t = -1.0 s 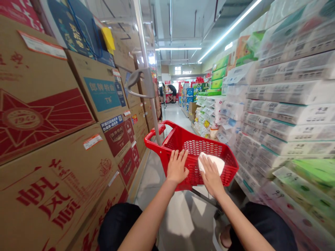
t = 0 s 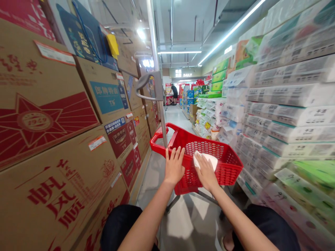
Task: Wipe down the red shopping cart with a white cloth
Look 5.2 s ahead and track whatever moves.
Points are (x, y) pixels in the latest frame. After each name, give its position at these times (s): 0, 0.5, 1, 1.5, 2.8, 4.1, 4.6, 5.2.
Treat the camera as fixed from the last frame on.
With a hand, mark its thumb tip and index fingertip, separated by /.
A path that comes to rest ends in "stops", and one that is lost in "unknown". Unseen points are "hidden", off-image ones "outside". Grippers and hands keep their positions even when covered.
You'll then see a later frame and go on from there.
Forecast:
red shopping cart: (195, 160) (196, 160) (197, 159) (198, 160) (194, 157) (189, 158) (185, 160) (185, 159)
white cloth: (205, 162) (204, 160) (204, 161) (189, 156) (220, 166) (220, 183) (219, 174) (216, 173)
left hand: (182, 165)/(186, 149) (178, 168)/(183, 151) (172, 163)/(176, 146) (169, 164)/(174, 146) (185, 168)/(190, 155) (193, 167)/(190, 155) (185, 172)/(184, 157) (178, 171)/(182, 158)
right hand: (197, 166)/(195, 154) (199, 166)/(194, 155) (198, 164)/(193, 154) (186, 163)/(181, 152) (215, 169)/(209, 159) (220, 196)/(212, 179) (219, 184)/(211, 171) (222, 183)/(212, 171)

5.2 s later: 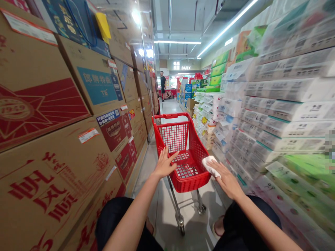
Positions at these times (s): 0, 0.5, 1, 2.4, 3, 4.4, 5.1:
white cloth: (211, 166) (196, 173) (199, 161) (203, 167) (193, 170) (206, 170) (207, 170)
left hand: (174, 164)/(178, 152) (180, 162)/(179, 151) (190, 176)/(187, 159) (178, 177)/(180, 160) (178, 178)/(179, 161) (178, 179)/(182, 162) (178, 181)/(181, 165)
right hand: (217, 176)/(208, 164) (201, 187)/(189, 173) (202, 170)/(192, 160) (197, 178)/(195, 165) (191, 180)/(184, 165) (204, 181)/(198, 166) (204, 180)/(199, 166)

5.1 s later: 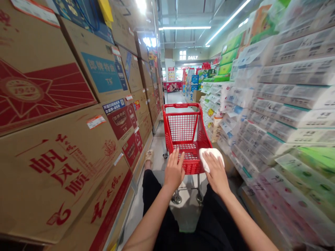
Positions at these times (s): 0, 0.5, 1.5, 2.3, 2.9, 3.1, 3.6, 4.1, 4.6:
white cloth: (211, 159) (215, 160) (208, 161) (209, 153) (208, 153) (204, 153) (194, 157) (192, 155) (197, 147)
left hand: (182, 169)/(185, 153) (184, 170)/(187, 155) (183, 168)/(188, 155) (183, 165)/(186, 150) (181, 163)/(182, 151) (181, 160)/(177, 148) (185, 152)/(178, 142) (186, 160)/(181, 144) (190, 161)/(183, 142)
right hand: (208, 169)/(203, 154) (213, 170)/(208, 156) (208, 171)/(201, 157) (209, 160)/(203, 148) (207, 158)/(201, 152) (202, 159)/(197, 154) (196, 167)/(186, 156) (191, 165)/(182, 156) (193, 153)/(189, 152)

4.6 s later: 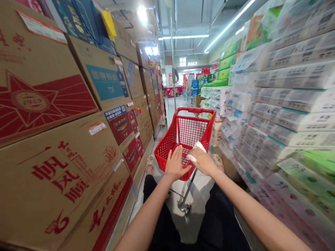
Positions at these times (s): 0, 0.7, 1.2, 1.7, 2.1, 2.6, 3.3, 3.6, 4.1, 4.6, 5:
white cloth: (196, 152) (201, 148) (201, 149) (188, 156) (189, 157) (200, 148) (201, 147) (211, 138) (205, 142) (188, 157) (203, 146)
left hand: (190, 166)/(182, 147) (182, 168)/(176, 146) (182, 166)/(174, 147) (179, 166)/(174, 147) (180, 166)/(177, 148) stops
right hand: (192, 158)/(188, 157) (197, 154)/(191, 149) (198, 158)/(190, 148) (192, 165)/(182, 155) (188, 166)/(179, 156) (197, 157)/(189, 148) (199, 154)/(192, 146) (208, 146)/(202, 138) (207, 151)/(199, 142) (190, 168)/(180, 156) (200, 155)/(192, 144)

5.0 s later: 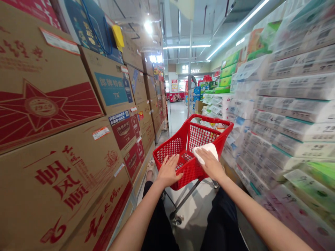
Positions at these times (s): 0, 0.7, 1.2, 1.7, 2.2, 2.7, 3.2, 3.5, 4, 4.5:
red shopping cart: (192, 152) (192, 152) (192, 151) (188, 151) (184, 150) (183, 149) (185, 148) stops
white cloth: (206, 153) (195, 161) (205, 155) (199, 157) (191, 161) (193, 166) (201, 165) (211, 162) (201, 168) (209, 167)
left hand: (182, 173)/(180, 156) (182, 172)/(180, 154) (187, 173)/(181, 154) (186, 171)/(180, 152) (180, 177)/(175, 155) (183, 174)/(181, 156) (189, 174)/(188, 157) (185, 172)/(186, 154) (190, 174)/(191, 153) (194, 172)/(196, 152)
right hand: (202, 163)/(194, 151) (198, 174)/(188, 161) (203, 164)/(195, 153) (198, 167)/(189, 156) (195, 171)/(185, 160) (194, 179)/(184, 167) (199, 175)/(192, 161) (208, 171)/(203, 158) (199, 179)/(194, 165) (204, 174)/(203, 159)

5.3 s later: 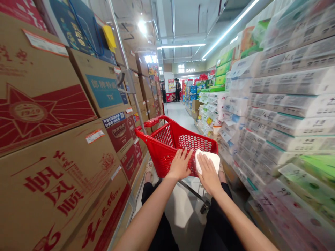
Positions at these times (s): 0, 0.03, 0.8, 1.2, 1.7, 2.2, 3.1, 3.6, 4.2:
white cloth: (207, 162) (208, 163) (216, 158) (221, 160) (224, 161) (204, 158) (198, 158) (220, 161) (194, 155)
left hand: (188, 169)/(193, 151) (188, 169)/(192, 151) (188, 166)/(191, 150) (192, 166)/(195, 149) (188, 166)/(192, 151) (188, 167)/(192, 150) (184, 165)/(186, 148) (180, 162)/(185, 147) (180, 163)/(184, 148)
right hand: (202, 171)/(199, 156) (202, 171)/(200, 156) (209, 167)/(209, 154) (210, 164)/(213, 152) (216, 168)/(216, 155) (199, 166)/(197, 152) (193, 165)/(190, 152) (214, 168)/(213, 155) (190, 161)/(187, 148)

